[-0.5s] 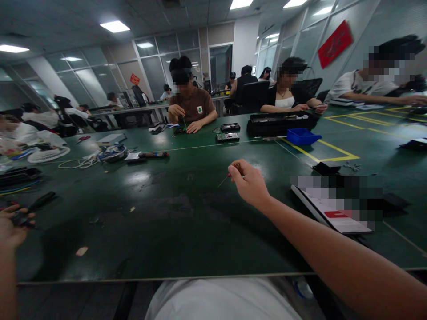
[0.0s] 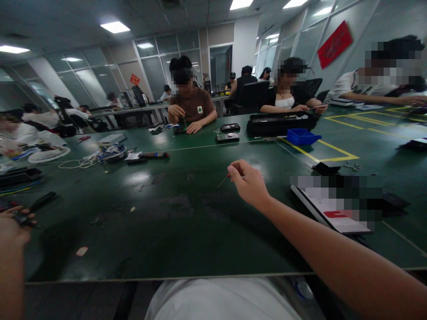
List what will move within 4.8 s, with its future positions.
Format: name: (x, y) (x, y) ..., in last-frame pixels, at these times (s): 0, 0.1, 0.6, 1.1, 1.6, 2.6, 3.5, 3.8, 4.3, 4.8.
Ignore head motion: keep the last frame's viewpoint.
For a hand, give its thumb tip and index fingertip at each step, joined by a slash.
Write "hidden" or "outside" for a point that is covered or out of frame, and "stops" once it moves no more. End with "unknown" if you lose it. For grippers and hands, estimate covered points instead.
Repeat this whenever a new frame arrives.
black cylindrical tool with silver rim: hidden hidden (113, 179) (211, 183) (207, 187) stops
right hand: (229, 167)/(229, 172) (229, 167)/(229, 172) (227, 167)/(226, 170) (230, 166)/(232, 176) (230, 168)/(227, 170) (228, 168)/(227, 171) (229, 169)/(226, 174) (231, 169)/(225, 172) (237, 161)/(233, 168) (233, 163)/(230, 168)

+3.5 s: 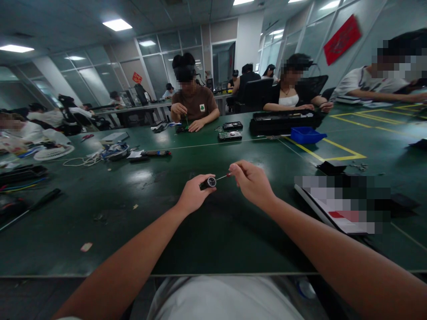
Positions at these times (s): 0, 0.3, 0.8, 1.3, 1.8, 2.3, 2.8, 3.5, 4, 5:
right hand: (232, 167)/(229, 173) (234, 168)/(228, 171) (240, 160)/(237, 166) (236, 162)/(234, 167) (231, 170)/(229, 172) (234, 167)/(227, 168) (241, 160)/(239, 166) (231, 165)/(233, 172) (234, 167)/(229, 168) (241, 159)/(238, 165)

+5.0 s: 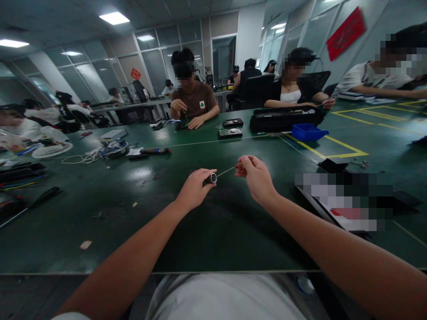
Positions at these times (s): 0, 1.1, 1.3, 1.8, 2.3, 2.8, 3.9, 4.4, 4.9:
black cylindrical tool with silver rim: (210, 180) (210, 180) (210, 180) (210, 182) (206, 177) (220, 203) hidden (53, 203) (53, 206)
small round end cap: (213, 178) (214, 179) (213, 180) (215, 180) (227, 208) hidden hidden hidden hidden
left hand: (214, 184)/(217, 171) (215, 186)/(217, 172) (215, 186)/(217, 172) (215, 187)/(217, 174) (212, 181)/(214, 172) (229, 210)/(228, 205) unknown

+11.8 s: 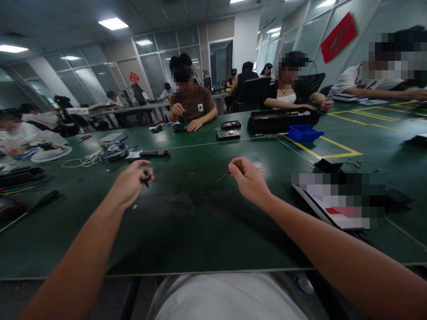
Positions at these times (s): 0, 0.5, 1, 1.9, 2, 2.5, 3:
small red-handled screwdriver: (226, 174) (227, 171) (224, 173) (227, 170) (230, 171) (229, 169) (232, 165)
black cylindrical tool with silver rim: (145, 178) (208, 181) (206, 181) (208, 183) (208, 182) (207, 181) (220, 201)
small round end cap: hidden (210, 180) (210, 179) (212, 181) (212, 180) (231, 208) (231, 208)
left hand: (147, 177)/(150, 164) (213, 188)/(214, 177) (213, 186)/(213, 174) (214, 187)/(216, 174) (214, 186)/(216, 174) (212, 186)/(214, 173) (228, 206)/(229, 195)
right hand: (230, 165)/(229, 168) (234, 162)/(231, 165) (229, 169)/(227, 169) (235, 160)/(232, 164) (239, 158)/(236, 165) (241, 156)/(237, 161) (247, 154)/(242, 157)

